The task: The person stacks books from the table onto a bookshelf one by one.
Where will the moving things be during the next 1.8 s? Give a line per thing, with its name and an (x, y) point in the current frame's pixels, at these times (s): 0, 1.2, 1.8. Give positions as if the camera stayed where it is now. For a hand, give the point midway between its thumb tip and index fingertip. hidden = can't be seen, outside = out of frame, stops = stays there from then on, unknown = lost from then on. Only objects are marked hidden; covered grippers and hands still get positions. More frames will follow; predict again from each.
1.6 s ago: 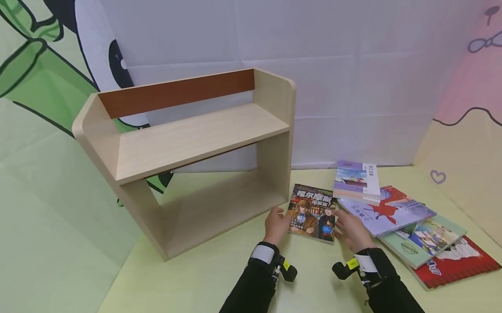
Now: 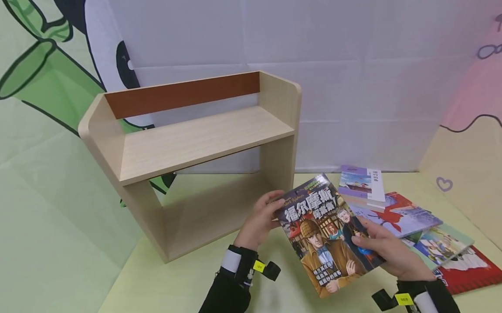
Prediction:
dark detective comic book: (328, 235) (302, 201) (232, 145)
left hand: (277, 197) (265, 204) (192, 154)
right hand: (343, 225) (334, 199) (276, 144)

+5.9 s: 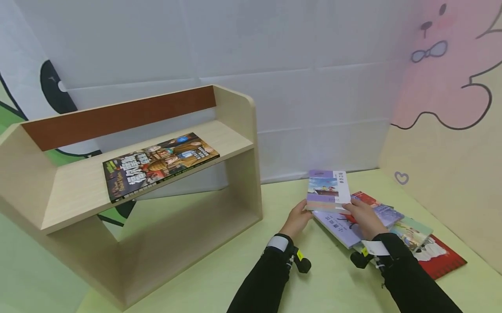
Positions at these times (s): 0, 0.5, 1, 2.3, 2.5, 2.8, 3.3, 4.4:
purple and white book with boat picture: (329, 188) (328, 193) (325, 204) (310, 243) (306, 236) (298, 229) (297, 264) (231, 238)
left hand: (305, 204) (300, 212) (295, 222) (282, 267) (278, 262) (271, 246) (249, 244) (194, 255)
right hand: (340, 201) (338, 205) (340, 218) (318, 248) (316, 242) (314, 235) (314, 252) (269, 235)

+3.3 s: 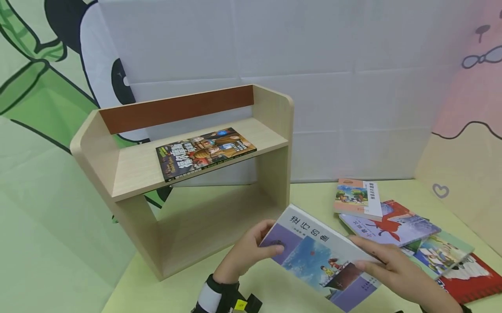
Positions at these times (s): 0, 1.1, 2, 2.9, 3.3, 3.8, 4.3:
purple and white book with boat picture: (323, 258) (261, 228) (218, 233) (218, 231) stops
left hand: (278, 235) (227, 238) (184, 246) (194, 252) (192, 248) (192, 254) (195, 255)
right hand: (342, 249) (297, 228) (244, 222) (239, 229) (243, 230) (246, 231) (249, 230)

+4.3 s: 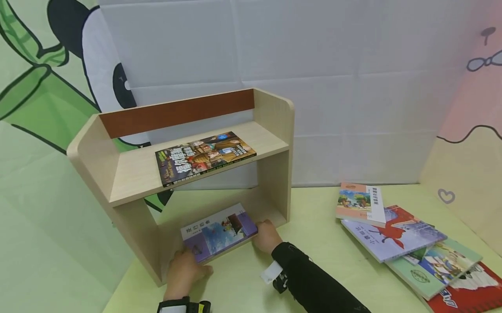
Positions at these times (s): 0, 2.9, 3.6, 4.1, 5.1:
peach and white book with tree picture: (361, 203) (361, 203) (357, 213) (354, 219) (342, 234)
left hand: (194, 261) (332, 216) (327, 219) (321, 227) (322, 234)
right hand: (249, 235) (373, 214) (367, 220) (368, 223) (344, 229)

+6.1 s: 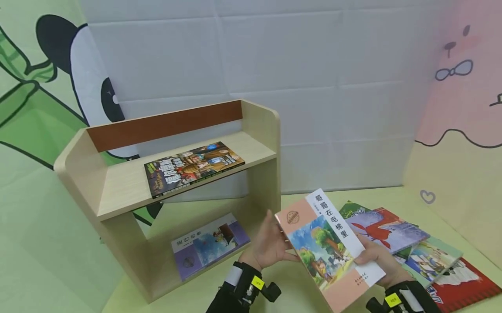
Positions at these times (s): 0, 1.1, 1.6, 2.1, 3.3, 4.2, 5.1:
peach and white book with tree picture: (328, 250) (301, 260) (279, 232) (248, 228) (206, 235) stops
left hand: (280, 213) (265, 245) (243, 232) (214, 230) (175, 241) (175, 253) (173, 250)

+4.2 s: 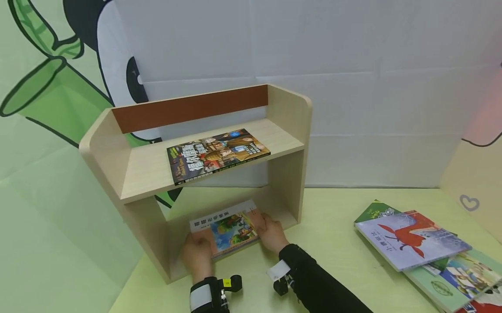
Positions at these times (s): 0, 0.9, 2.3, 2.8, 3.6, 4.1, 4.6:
left hand: (194, 239) (192, 237) (196, 226) (242, 216) (279, 218) (311, 234) (336, 246)
right hand: (252, 220) (250, 223) (285, 223) (349, 210) unknown

